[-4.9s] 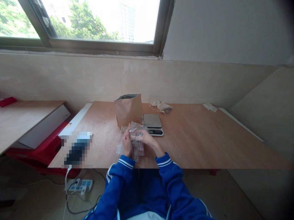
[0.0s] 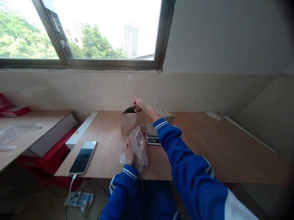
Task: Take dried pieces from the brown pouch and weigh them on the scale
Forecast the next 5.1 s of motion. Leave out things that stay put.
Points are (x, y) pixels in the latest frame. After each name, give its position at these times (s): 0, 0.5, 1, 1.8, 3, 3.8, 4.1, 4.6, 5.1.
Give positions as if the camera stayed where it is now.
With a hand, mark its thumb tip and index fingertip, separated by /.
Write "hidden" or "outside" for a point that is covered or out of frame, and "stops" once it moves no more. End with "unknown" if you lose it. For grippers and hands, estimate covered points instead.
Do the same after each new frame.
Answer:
clear zip bag: hidden (137, 142) (137, 141) (155, 142) (140, 138) (139, 146) stops
clear zip bag: (167, 116) (167, 116) (167, 116) (167, 116) (167, 116) (173, 127) (183, 149) (157, 147) (147, 140)
bunch of dried pieces: hidden hidden hidden hidden hidden (175, 129) (182, 151) (156, 148) (145, 138)
right hand: (131, 94)/(133, 103) (127, 107)/(130, 110) (129, 108)/(131, 107) (162, 125)/(162, 126) (169, 127)/(169, 122) (180, 130)/(180, 130) (195, 143)/(195, 144) (160, 143)/(164, 138) (149, 146)/(148, 150)

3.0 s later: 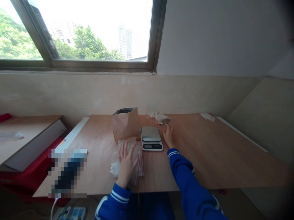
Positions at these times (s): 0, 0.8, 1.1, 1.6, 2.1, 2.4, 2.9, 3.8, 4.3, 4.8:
clear zip bag: (130, 155) (128, 166) stops
clear zip bag: (163, 119) (169, 131) (181, 160) (152, 160) (141, 152) (139, 153) (139, 154) (139, 154) (141, 156) (139, 156)
bunch of dried pieces: hidden (171, 133) (180, 160) (151, 158) (139, 148) (136, 148) stops
left hand: (137, 155)/(135, 144) (136, 157)/(137, 149) (156, 163)/(155, 153) (152, 159)/(152, 166) unknown
right hand: (165, 131)/(165, 125) (176, 134)/(176, 134) (193, 150)/(192, 150) (156, 151)/(159, 146) (143, 157)/(142, 161) (143, 157)/(140, 163) (144, 155)/(142, 160) (143, 156)/(141, 163) (145, 154)/(145, 158) (142, 158)/(143, 161)

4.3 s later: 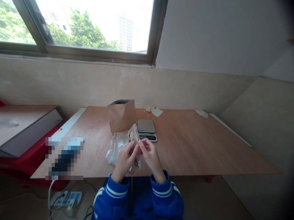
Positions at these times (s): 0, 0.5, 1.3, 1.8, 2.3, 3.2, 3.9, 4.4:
clear zip bag: (135, 141) (132, 141) (140, 140) (130, 139) (130, 137) (129, 135) (129, 136) (128, 134)
bunch of dried pieces: (132, 137) (130, 136) (140, 142) (128, 142) (129, 140) (129, 137) (131, 137) (133, 133)
left hand: (138, 146)/(136, 154) (137, 144)/(136, 152) (123, 140)/(130, 144) (128, 136)/(130, 134) (126, 138)/(129, 135) (124, 136)/(129, 137) stops
right hand: (139, 141)/(138, 145) (135, 145)/(136, 147) (154, 136)/(156, 140) (139, 141)/(137, 135) (125, 141)/(124, 136) (129, 133)/(129, 134) (126, 137)/(128, 134) (132, 130)/(132, 130)

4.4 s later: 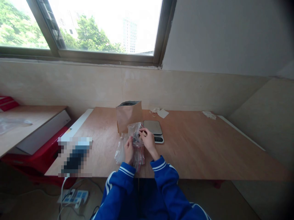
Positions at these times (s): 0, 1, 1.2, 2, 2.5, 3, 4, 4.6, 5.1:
bunch of dried pieces: (140, 134) (138, 134) (138, 132) (140, 119) (126, 103) (126, 105) (130, 109) (128, 108) hidden
right hand: (140, 131)/(140, 131) (141, 129)/(140, 129) (141, 127)/(141, 127) (144, 115)/(144, 115) (128, 102)/(125, 103) (128, 105)/(125, 106) (133, 110)/(128, 110) (126, 110)/(132, 112) (127, 107)/(128, 108)

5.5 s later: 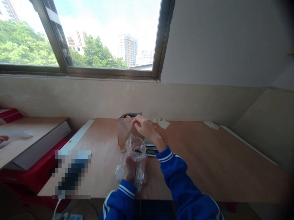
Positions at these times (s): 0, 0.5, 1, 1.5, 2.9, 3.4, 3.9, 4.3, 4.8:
clear zip bag: (136, 150) (134, 153) (134, 152) (133, 152) (142, 155) (135, 164) (137, 163) (137, 167) (137, 167)
left hand: (132, 153)/(136, 147) (134, 156)/(133, 153) (134, 156)/(133, 148) (134, 155)/(134, 147) (129, 148)/(129, 153) (120, 148)/(120, 151) (147, 165)/(145, 154) (141, 163)/(138, 152) (141, 163)/(138, 152)
right hand: (136, 122)/(131, 124) (138, 156)/(133, 153) (133, 124)/(131, 124) (134, 114)/(133, 115) (138, 157)/(140, 157) (141, 158)/(141, 155) (161, 157)/(157, 151) (161, 157)/(157, 152) (174, 153)/(172, 147)

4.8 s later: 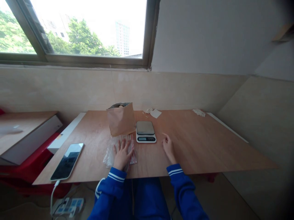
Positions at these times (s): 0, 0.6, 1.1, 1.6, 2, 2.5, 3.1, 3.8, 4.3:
dark and tan dried slices: hidden hidden hidden hidden (125, 103) (135, 115) (145, 126) stops
left hand: (133, 149)/(130, 141) (124, 104)/(125, 100) (125, 105)/(125, 108) unknown

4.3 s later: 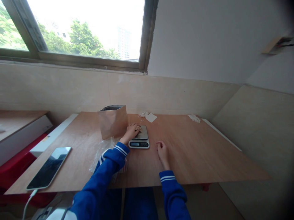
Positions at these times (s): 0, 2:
left hand: (138, 130)/(141, 127) (123, 118)/(123, 120)

